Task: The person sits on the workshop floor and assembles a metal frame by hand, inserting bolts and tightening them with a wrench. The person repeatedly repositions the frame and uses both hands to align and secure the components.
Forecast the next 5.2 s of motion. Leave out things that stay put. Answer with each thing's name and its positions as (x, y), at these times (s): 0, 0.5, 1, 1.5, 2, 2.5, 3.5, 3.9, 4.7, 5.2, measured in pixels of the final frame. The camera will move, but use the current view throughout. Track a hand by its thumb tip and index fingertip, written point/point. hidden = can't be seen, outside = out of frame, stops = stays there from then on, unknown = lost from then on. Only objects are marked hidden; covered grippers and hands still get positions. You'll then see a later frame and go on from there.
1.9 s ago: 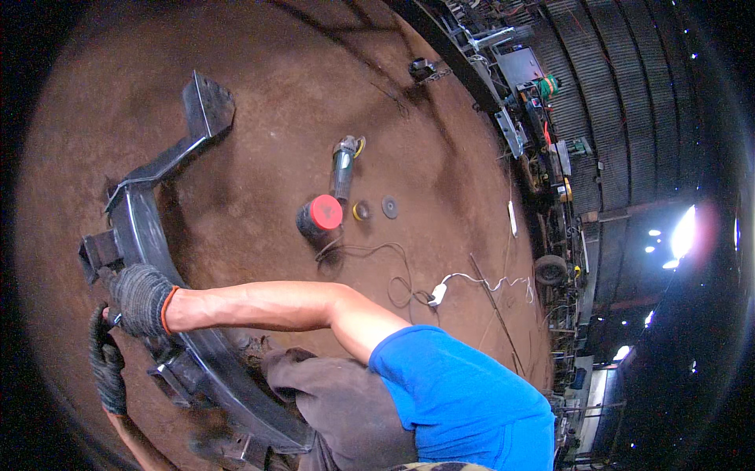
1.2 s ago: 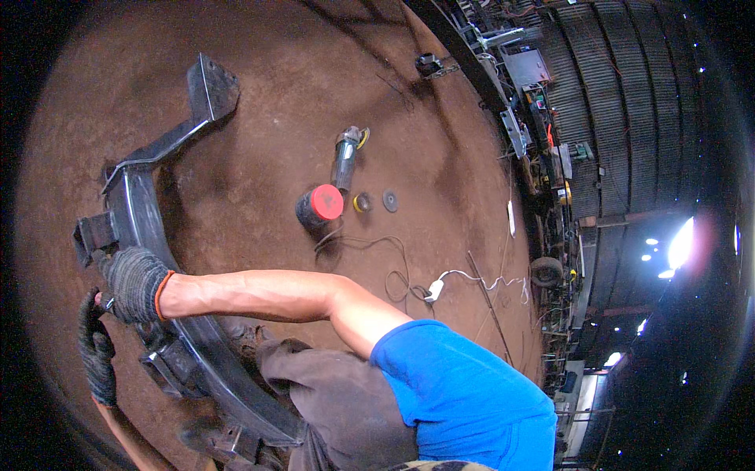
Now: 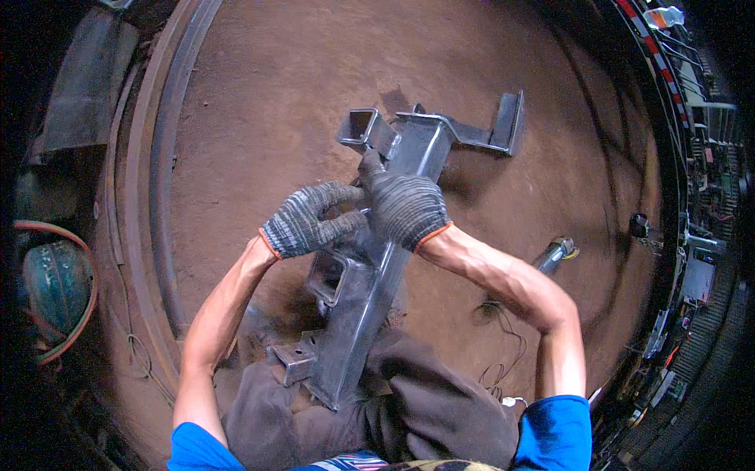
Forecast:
silver T-handle tap wrench: (364, 181) (377, 175) (378, 173) (376, 168) (383, 183) (381, 174) (371, 172) (371, 163) hidden hidden
left hand: (353, 220)/(357, 194) (366, 191)/(368, 161) (377, 187)/(391, 170) (372, 185)/(391, 173) (369, 192)/(382, 170) (370, 208)/(385, 201) (329, 190)/(350, 181) (381, 201)/(393, 178) (417, 198)/(423, 189) (394, 215)/(397, 196)
right hand: (371, 194)/(377, 158) (356, 179)/(382, 148) (358, 175)/(383, 165) (358, 169)/(379, 152) (366, 198)/(385, 159) (361, 205)/(386, 164) (401, 217)/(383, 201) (386, 223)/(361, 211) (387, 214)/(382, 195) (358, 201)/(361, 188)

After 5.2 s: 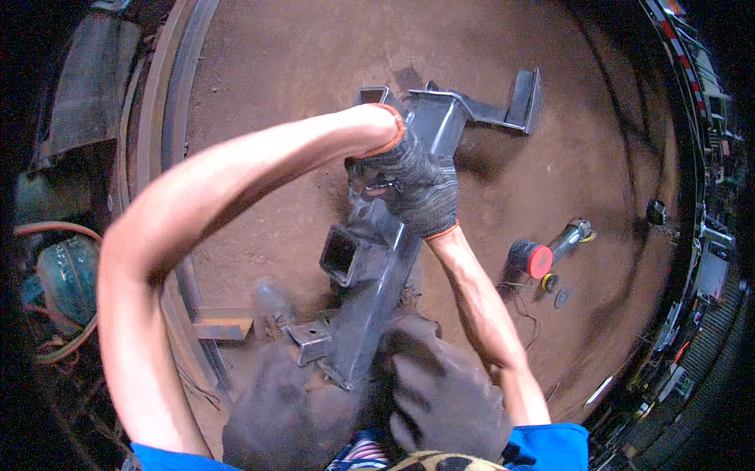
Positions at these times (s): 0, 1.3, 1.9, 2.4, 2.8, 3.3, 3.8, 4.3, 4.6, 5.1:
silver T-handle tap wrench: hidden (401, 145) (392, 142) (402, 151) (410, 160) (416, 161) (416, 164) (408, 160) (406, 148) hidden
left hand: (428, 200)/(430, 180) (332, 154)/(336, 137) (343, 166)/(345, 154) (356, 185)/(354, 186) (381, 208)/(380, 207) (395, 206)/(395, 199) (434, 199)/(420, 173) (409, 209)/(402, 194) (398, 213)/(394, 200) (419, 172)/(435, 146)
right hand: (391, 184)/(395, 171) (380, 192)/(396, 184) (377, 200)/(385, 180) (393, 175)/(412, 144) (414, 134)/(440, 126) (441, 161)/(460, 181) (445, 161)/(455, 184) (419, 159)/(441, 148) (389, 159)/(418, 161) (409, 178)/(418, 164)

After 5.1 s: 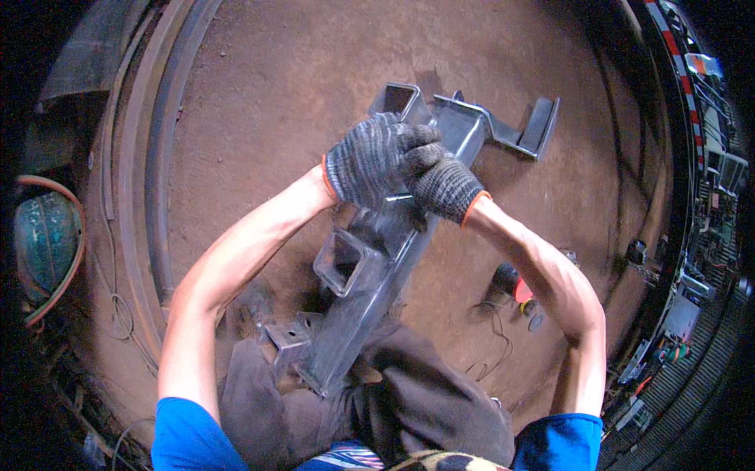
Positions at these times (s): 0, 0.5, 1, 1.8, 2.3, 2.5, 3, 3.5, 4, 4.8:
left hand: (414, 179)/(438, 155) (416, 209)/(437, 160) (415, 187)/(439, 163) (440, 202)/(415, 174) (470, 198)/(455, 148) (454, 179)/(462, 152) (431, 169)/(410, 152) (422, 151)/(415, 131) (324, 111)/(341, 119) (393, 223)/(395, 210)
right hand: (401, 183)/(412, 169) (380, 198)/(383, 173) (374, 199)/(376, 162) (402, 162)/(393, 141) (416, 157)/(397, 140) (409, 165)/(398, 149) (364, 143)/(351, 143) (392, 142)/(373, 154) (373, 216)/(375, 200) (403, 204)/(393, 188)

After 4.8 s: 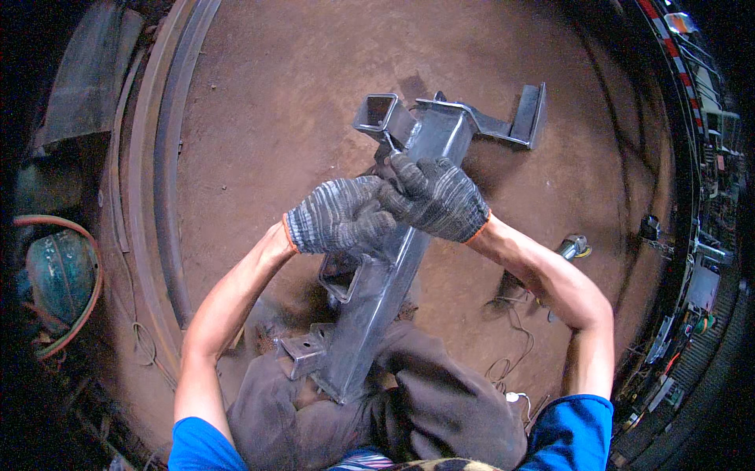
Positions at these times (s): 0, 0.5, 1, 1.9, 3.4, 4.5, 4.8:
silver T-handle tap wrench: (394, 153) (394, 158) (393, 158) hidden hidden (385, 195) hidden
left hand: (389, 223)/(391, 212) (392, 212)/(392, 190) (380, 225)/(380, 147) (418, 190)/(427, 162) (325, 169)/(336, 123) (369, 191)/(383, 146) (414, 213)/(418, 148)
right hand: (400, 205)/(387, 190) (373, 197)/(393, 161) (365, 178)/(379, 142) (373, 177)/(371, 160) (357, 178)/(356, 168) (364, 190)/(353, 171) (373, 191)/(371, 169)

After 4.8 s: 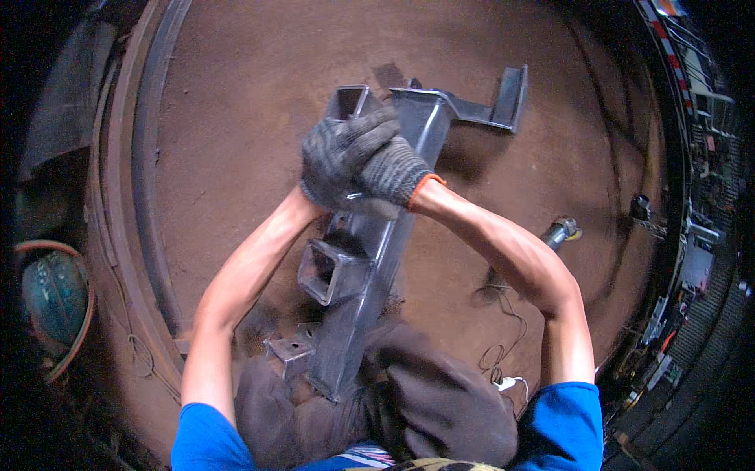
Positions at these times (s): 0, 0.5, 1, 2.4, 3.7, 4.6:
left hand: (392, 198)/(392, 132) (393, 180)/(401, 153) (374, 204)/(372, 139) (393, 169)/(378, 156) (366, 233)/(356, 223) (396, 189)/(409, 146)
right hand: (352, 179)/(349, 157) (344, 191)/(341, 153) (343, 192)/(333, 175) (327, 166)/(321, 158) (352, 179)/(379, 167) (393, 171)/(396, 150)

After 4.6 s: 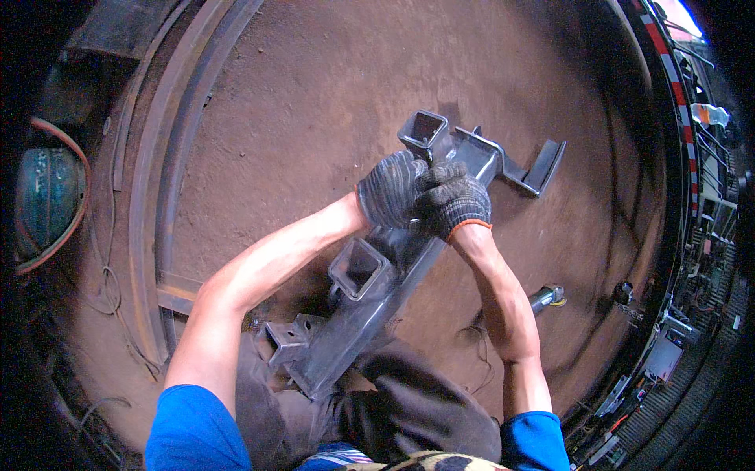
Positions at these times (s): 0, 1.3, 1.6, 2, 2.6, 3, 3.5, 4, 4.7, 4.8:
left hand: (438, 215)/(465, 182) (438, 231)/(473, 197) (416, 234)/(451, 191) (440, 230)/(468, 193) (441, 222)/(463, 189) (445, 204)/(455, 187) (423, 204)/(449, 166) (422, 191)/(433, 172) (433, 199)/(428, 183) (411, 190)/(407, 176)
right hand: (431, 198)/(439, 181) (434, 195)/(439, 189) (434, 184)/(427, 178) (418, 188)/(425, 173) (398, 202)/(405, 173) (394, 214)/(399, 189) (378, 189)/(382, 172) (351, 170)/(351, 161) (389, 173)/(380, 166) (403, 172)/(388, 164)

